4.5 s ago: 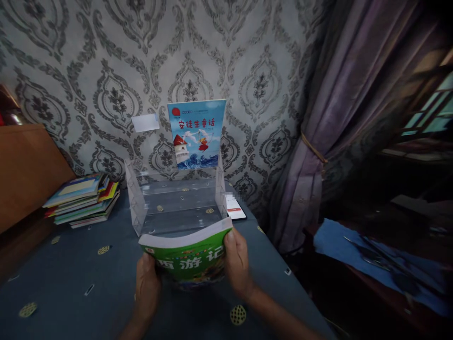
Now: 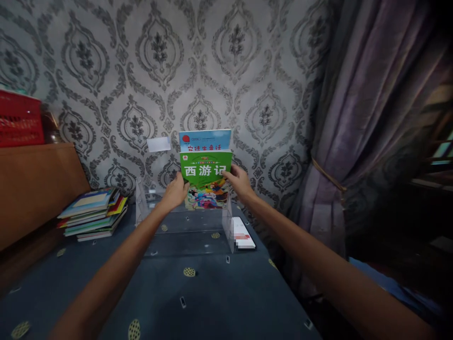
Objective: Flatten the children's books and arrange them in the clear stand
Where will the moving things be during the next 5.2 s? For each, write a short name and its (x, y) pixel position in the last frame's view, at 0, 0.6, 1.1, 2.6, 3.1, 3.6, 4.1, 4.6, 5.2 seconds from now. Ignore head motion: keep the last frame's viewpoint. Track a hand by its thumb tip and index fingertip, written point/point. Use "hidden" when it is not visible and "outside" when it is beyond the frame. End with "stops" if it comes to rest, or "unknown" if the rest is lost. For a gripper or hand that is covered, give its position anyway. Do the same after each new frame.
left hand: (186, 183)/(185, 179) (186, 183)/(184, 178) (186, 179)/(182, 176) (192, 229)/(207, 219) unknown
right hand: (221, 172)/(220, 165) (222, 174)/(219, 166) (224, 175)/(226, 172) (229, 202)/(227, 205) (162, 284)/(166, 299) (160, 289)/(164, 306) stops

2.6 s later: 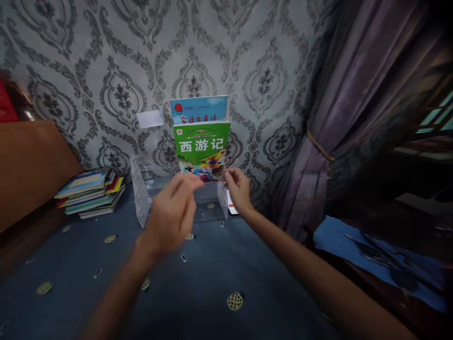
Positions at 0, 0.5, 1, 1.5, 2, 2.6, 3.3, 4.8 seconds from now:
blue little carp storybook: (84, 182) (84, 182) (84, 182) (84, 182) (84, 181) (87, 186) (88, 203) (135, 290)
right hand: (225, 172)/(223, 175) (166, 246)/(170, 257) (164, 249)/(169, 262) (163, 249)/(170, 261) (162, 249)/(170, 261) (163, 249)/(169, 261) (162, 251)/(169, 261) (172, 244)/(172, 252)

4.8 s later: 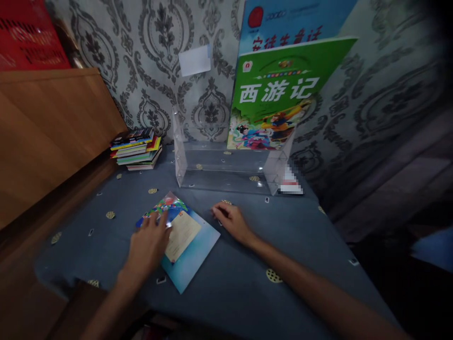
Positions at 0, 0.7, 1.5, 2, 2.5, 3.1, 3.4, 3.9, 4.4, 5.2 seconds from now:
blue little carp storybook: (178, 238) (222, 250) (260, 243) (268, 239) (264, 239) (267, 239) (257, 241) (241, 228) (251, 228) (270, 235)
left hand: (167, 227)/(167, 215) (219, 231)/(222, 223) (247, 242)/(248, 225) (250, 240)/(249, 226) (247, 237)/(247, 225) (247, 246)/(249, 227) (231, 235)/(232, 218) (197, 218)/(193, 208) (225, 225)/(225, 216) (253, 236)/(249, 226)
right hand: (212, 208)/(211, 215) (210, 285)/(212, 291) (276, 209)/(268, 210) (271, 209)/(261, 212) (271, 214)/(261, 222) (267, 221)/(271, 239) (258, 232)/(255, 238) (253, 244)/(248, 237) (253, 241)/(248, 232) (272, 221)/(256, 215)

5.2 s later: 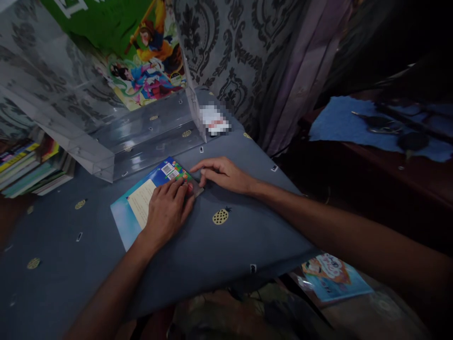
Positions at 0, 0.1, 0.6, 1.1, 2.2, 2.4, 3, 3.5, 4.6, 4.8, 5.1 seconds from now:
blue little carp storybook: (156, 200) (155, 200) (152, 200) (154, 214) (160, 210) (160, 211) (153, 211) (154, 211) (156, 203) (159, 202) (160, 201)
left hand: (192, 195)/(190, 186) (193, 196)/(190, 186) (195, 202)/(198, 188) (150, 196)/(150, 187) (164, 178)/(170, 168) (164, 178)/(170, 169) (182, 251)/(189, 229) (183, 249)/(189, 228) (183, 235)/(187, 213) (157, 192)/(160, 181) (168, 170)/(170, 163)
right hand: (201, 171)/(188, 174) (200, 174)/(188, 177) (198, 186)/(193, 189) (197, 208)/(189, 198) (177, 173)/(171, 165) (178, 172)/(171, 165) (174, 174)/(172, 164) (175, 184)/(170, 170) (169, 173)/(172, 163) (169, 173)/(173, 162) (170, 172)/(170, 154)

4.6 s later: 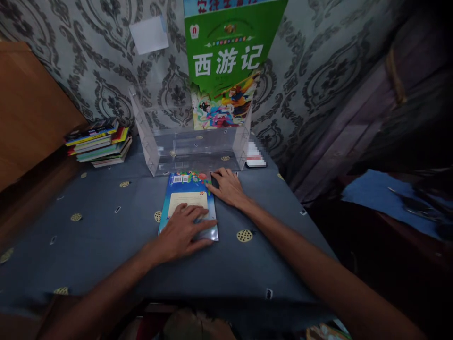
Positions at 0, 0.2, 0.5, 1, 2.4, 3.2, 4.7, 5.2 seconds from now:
blue little carp storybook: (189, 204) (189, 204) (189, 204) (189, 205) (188, 204) (188, 204) (197, 241) (187, 174)
left hand: (211, 239)/(216, 222) (195, 195)/(197, 187) (206, 181)/(207, 176) (207, 179)/(209, 173) (181, 182)/(187, 177) (180, 231)/(185, 201) (155, 283)/(182, 264) (170, 167)/(167, 164)
right hand: (205, 184)/(209, 176) (205, 183)/(209, 175) (207, 183)/(210, 169) (207, 183)/(206, 174) (210, 229)/(204, 207) (202, 188)/(201, 176) (227, 213)/(208, 201) (214, 193)/(207, 190)

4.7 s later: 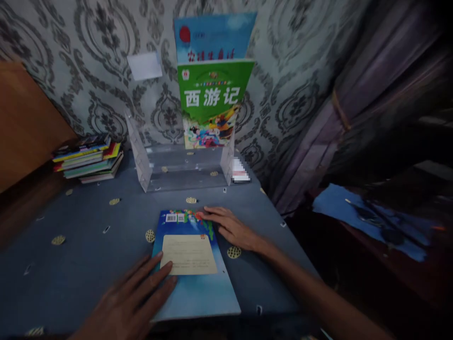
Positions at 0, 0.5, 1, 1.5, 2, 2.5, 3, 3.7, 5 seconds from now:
blue little carp storybook: (190, 257) (180, 190) (178, 182) (179, 219) (178, 222) (178, 221) (180, 220) (185, 220) (191, 221)
left hand: (148, 305)/(177, 281) (165, 186)/(161, 182) (164, 183)/(165, 179) (175, 188)/(170, 199) (189, 196)/(193, 192) (198, 202)/(201, 195) (211, 232)/(212, 222) (212, 231)/(214, 224) (175, 207)/(171, 206)
right hand: (218, 226)/(199, 215) (205, 207)/(198, 204) (199, 208)/(196, 209) (213, 201)/(211, 201) (209, 214)/(209, 211) (214, 218)/(207, 209) (217, 218)/(207, 207) (225, 221)/(218, 225) (209, 190)/(202, 189)

